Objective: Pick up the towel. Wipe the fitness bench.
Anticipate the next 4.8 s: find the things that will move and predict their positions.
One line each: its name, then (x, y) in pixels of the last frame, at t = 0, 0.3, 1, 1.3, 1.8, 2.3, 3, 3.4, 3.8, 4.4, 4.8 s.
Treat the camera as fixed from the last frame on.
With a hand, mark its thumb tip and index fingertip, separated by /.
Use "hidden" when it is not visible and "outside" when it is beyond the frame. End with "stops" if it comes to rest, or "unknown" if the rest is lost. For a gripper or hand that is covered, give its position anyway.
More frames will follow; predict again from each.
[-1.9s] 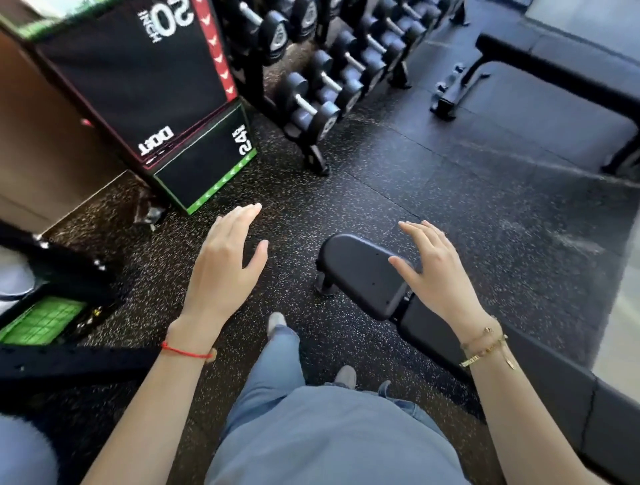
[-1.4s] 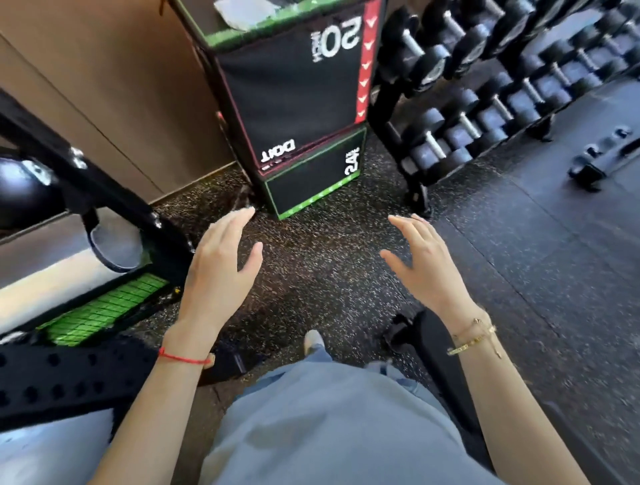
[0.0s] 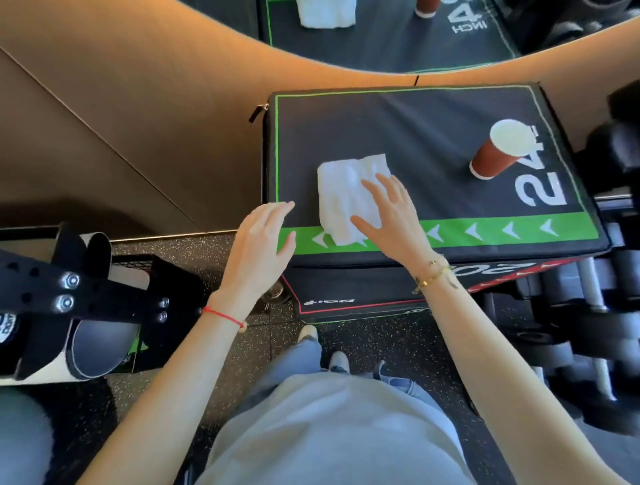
white towel: (352, 197) (360, 197) (377, 252) (412, 320) outside outside outside outside outside outside outside
left hand: (289, 234)/(289, 206) (288, 225)/(289, 199) (305, 247)/(310, 217) (333, 300)/(342, 268) (311, 447)/(339, 420) outside outside outside outside outside outside
right hand: (354, 218)/(367, 184) (335, 216)/(350, 181) (384, 252)/(383, 237) (420, 326)/(423, 309) outside outside outside outside outside outside outside

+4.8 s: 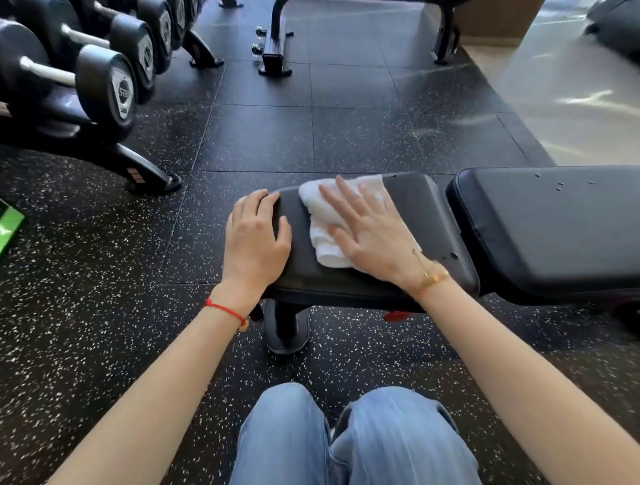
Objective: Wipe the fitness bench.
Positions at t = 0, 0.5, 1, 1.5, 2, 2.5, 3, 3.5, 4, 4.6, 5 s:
white towel: (345, 220) (361, 245) (396, 282) (385, 280) (380, 279) (385, 271) (393, 236) (374, 264) (356, 279) (338, 271) (456, 283)
left hand: (282, 219)/(272, 197) (280, 222)/(272, 198) (279, 241)/(287, 221) (266, 238)/(282, 221) (268, 237)/(284, 220) (267, 237)/(283, 218) (280, 233)/(279, 207) (275, 235)/(282, 213) (268, 237)/(281, 222) (264, 240)/(283, 223) (361, 246)/(357, 225)
right hand: (335, 227)/(326, 188) (349, 252)/(348, 212) (383, 309)/(387, 266) (368, 303)/(382, 260) (360, 301)/(379, 258) (373, 267)/(391, 239) (379, 225)/(382, 194) (351, 276)/(353, 228) (328, 298)/(338, 255) (305, 295)/(317, 245) (435, 286)/(447, 249)

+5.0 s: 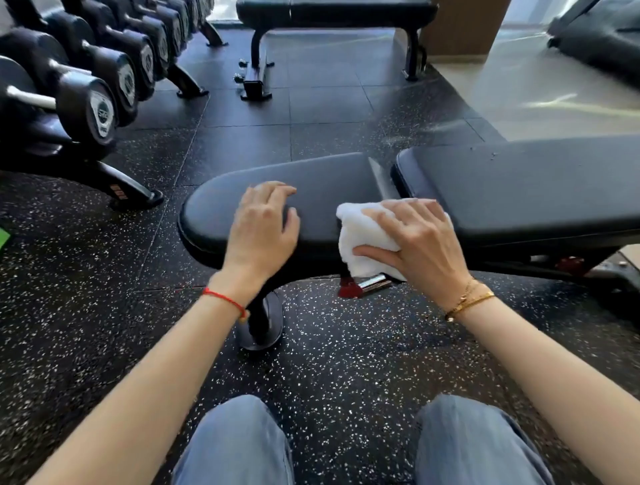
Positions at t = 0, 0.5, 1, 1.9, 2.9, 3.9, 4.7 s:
white towel: (380, 238) (452, 204) (491, 195) (463, 204) (466, 237) (442, 197) (513, 206)
left hand: (290, 211)/(291, 196) (379, 204)/(366, 181) (381, 205)/(368, 184) (383, 200)/(371, 180) (384, 201)/(371, 181) (386, 200)/(373, 180) (415, 191)/(399, 174)
right hand: (357, 240)/(372, 210) (436, 184)/(432, 162) (479, 182)/(462, 159) (452, 196)/(427, 171) (451, 259)/(447, 220) (426, 188)/(420, 162) (505, 194)/(480, 168)

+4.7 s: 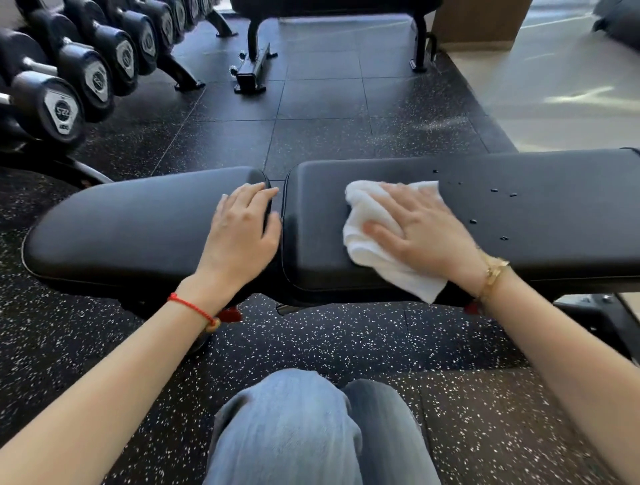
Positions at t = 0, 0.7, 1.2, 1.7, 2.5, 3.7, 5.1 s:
white towel: (394, 236) (440, 189) (447, 252) (457, 264) (468, 234) (520, 263) (439, 203)
left hand: (272, 214)/(272, 191) (341, 218)/(334, 196) (340, 217)/(335, 196) (340, 217)/(336, 195) (393, 219)/(375, 188) (398, 221)/(378, 197) (398, 220)/(377, 195)
right hand: (373, 224)/(369, 187) (419, 174)/(426, 160) (426, 272)/(426, 221) (420, 288)/(445, 239) (447, 221)/(456, 189) (493, 290)/(487, 240) (420, 197)/(413, 167)

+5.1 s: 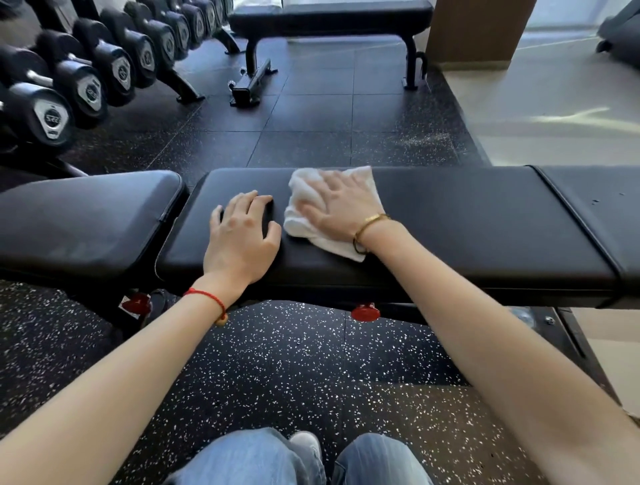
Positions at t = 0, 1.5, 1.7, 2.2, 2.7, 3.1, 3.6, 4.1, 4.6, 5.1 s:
white towel: (330, 210) (447, 243) (486, 268) (516, 276) (466, 275) (439, 204) (485, 188) (500, 228) (418, 276) (463, 274)
left hand: (271, 223)/(266, 199) (350, 222)/(341, 197) (351, 222)/(341, 198) (349, 220)/(339, 194) (350, 221)/(340, 195) stops
right hand: (303, 203)/(311, 175) (421, 234)/(415, 199) (463, 293)/(461, 239) (475, 301)/(492, 248) (442, 280)/(452, 240) (417, 188)/(431, 174) (466, 170)/(476, 173) (481, 218)/(475, 186) (383, 303)/(388, 252) (423, 294)/(437, 248)

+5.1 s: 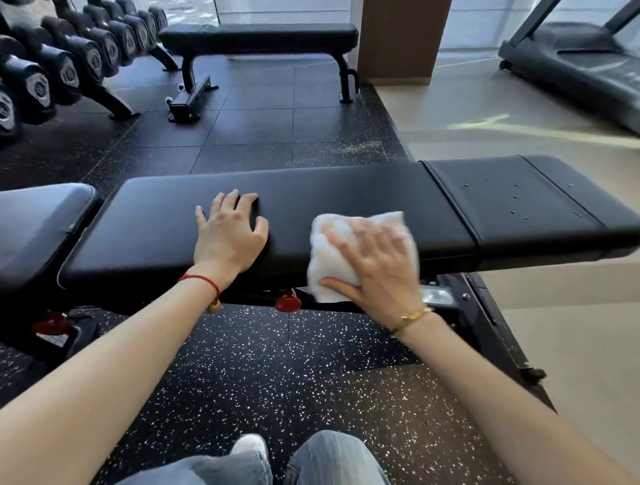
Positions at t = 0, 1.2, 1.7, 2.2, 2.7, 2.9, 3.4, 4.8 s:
white towel: (358, 254) (447, 230) (450, 190) (490, 204) (452, 188) (490, 212) (467, 204) (492, 243)
left hand: (258, 217)/(254, 197) (295, 212)/(285, 189) (391, 200)/(371, 175) (388, 200)/(371, 174) (387, 199)/(371, 173) (386, 199)/(369, 174) (387, 200)/(371, 175) (394, 205)/(379, 185)
right hand: (324, 274)/(337, 234) (428, 226)/(433, 213) (431, 179)/(438, 161) (458, 206)/(447, 163) (424, 181)/(421, 158) (468, 207)/(445, 182) (448, 199)/(428, 177) (463, 266)/(461, 225)

